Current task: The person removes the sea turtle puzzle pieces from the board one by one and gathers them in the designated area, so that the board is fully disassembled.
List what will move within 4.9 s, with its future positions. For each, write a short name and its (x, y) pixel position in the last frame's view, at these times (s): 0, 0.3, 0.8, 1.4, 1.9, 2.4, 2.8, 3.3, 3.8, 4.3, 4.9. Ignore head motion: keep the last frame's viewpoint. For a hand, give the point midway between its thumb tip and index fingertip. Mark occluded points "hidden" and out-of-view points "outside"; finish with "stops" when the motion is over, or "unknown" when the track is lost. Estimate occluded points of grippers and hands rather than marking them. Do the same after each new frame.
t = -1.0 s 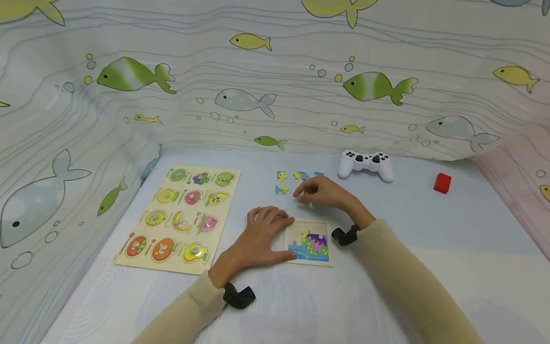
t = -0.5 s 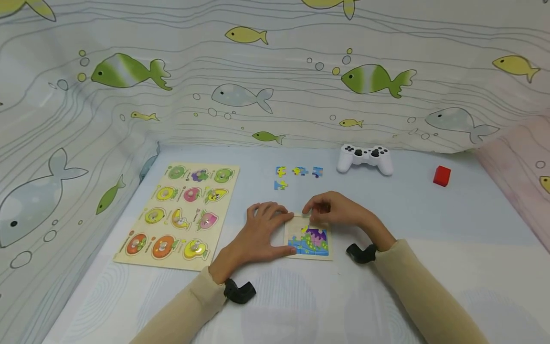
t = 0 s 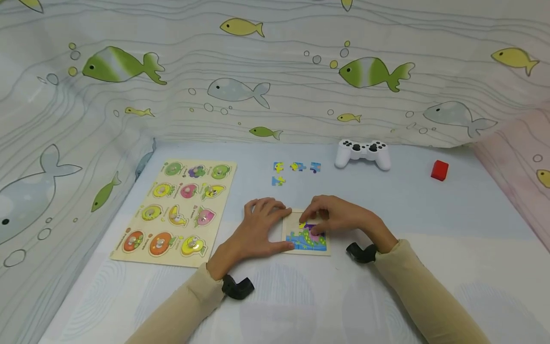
green, yellow and purple jigsaw piece: (307, 231) (307, 231) (307, 230) (307, 230) (306, 229) (306, 229) (305, 225) (306, 218) (309, 207) (306, 195) (301, 187)
right hand: (302, 229) (301, 231) (299, 232) (299, 232) (297, 235) (298, 233) (298, 227) (300, 216) (304, 207) (301, 196) (295, 188)

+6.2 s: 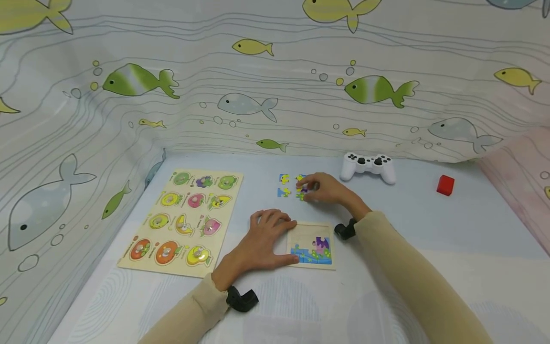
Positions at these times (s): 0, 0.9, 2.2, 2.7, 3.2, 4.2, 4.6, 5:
right hand: (296, 193) (313, 227) (314, 244) (315, 246) (316, 247) (316, 246) (315, 243) (315, 236)

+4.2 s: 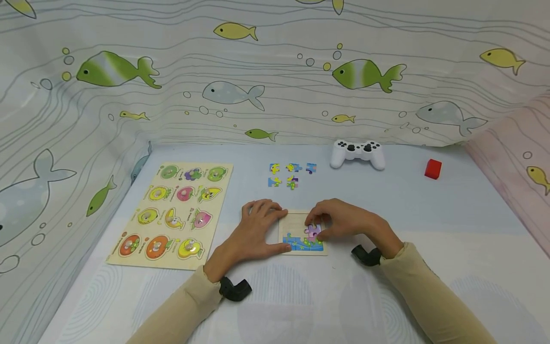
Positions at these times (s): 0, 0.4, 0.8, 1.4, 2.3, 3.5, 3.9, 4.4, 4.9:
purple and pink jigsaw piece: (314, 230) (313, 227) (311, 221) (316, 201) (311, 184) stops
right hand: (307, 233) (306, 230) (306, 224) (311, 205) (305, 187) (307, 188) (300, 215) (295, 230) (286, 243)

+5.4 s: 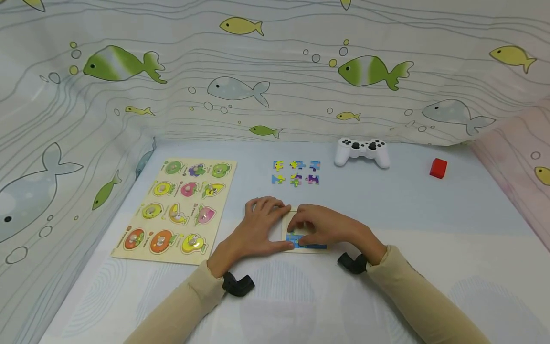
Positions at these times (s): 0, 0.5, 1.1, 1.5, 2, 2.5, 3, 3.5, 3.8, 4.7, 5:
blue corner jigsaw piece: (293, 240) (293, 240) (294, 242) (294, 242) (294, 241) (294, 239) (296, 231) (297, 202) (291, 194) (283, 194) (279, 193)
right hand: (289, 240) (290, 242) (290, 242) (291, 242) (290, 241) (288, 239) (290, 228) (292, 198) (285, 191) (276, 195) (273, 195)

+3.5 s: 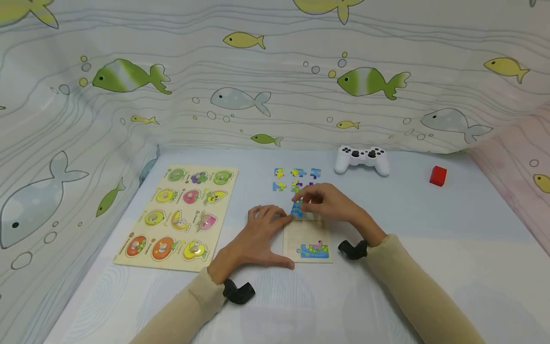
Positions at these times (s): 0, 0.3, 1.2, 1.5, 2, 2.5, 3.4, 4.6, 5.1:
blue corner jigsaw piece: (297, 209) (292, 202) (284, 201) (280, 200) stops
right hand: (292, 206) (286, 198) (277, 202) (274, 202) (271, 202) (270, 202) (296, 205) (307, 237) (304, 245)

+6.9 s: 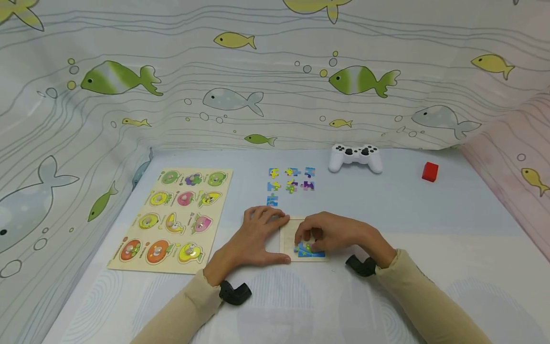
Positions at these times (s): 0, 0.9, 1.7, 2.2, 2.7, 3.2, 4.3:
blue and green jigsaw piece: (303, 248) (302, 249) (302, 243) (304, 214) (298, 204) (296, 202) (288, 200)
right hand: (300, 248) (297, 249) (297, 240) (300, 212) (293, 201) (290, 205) (282, 203)

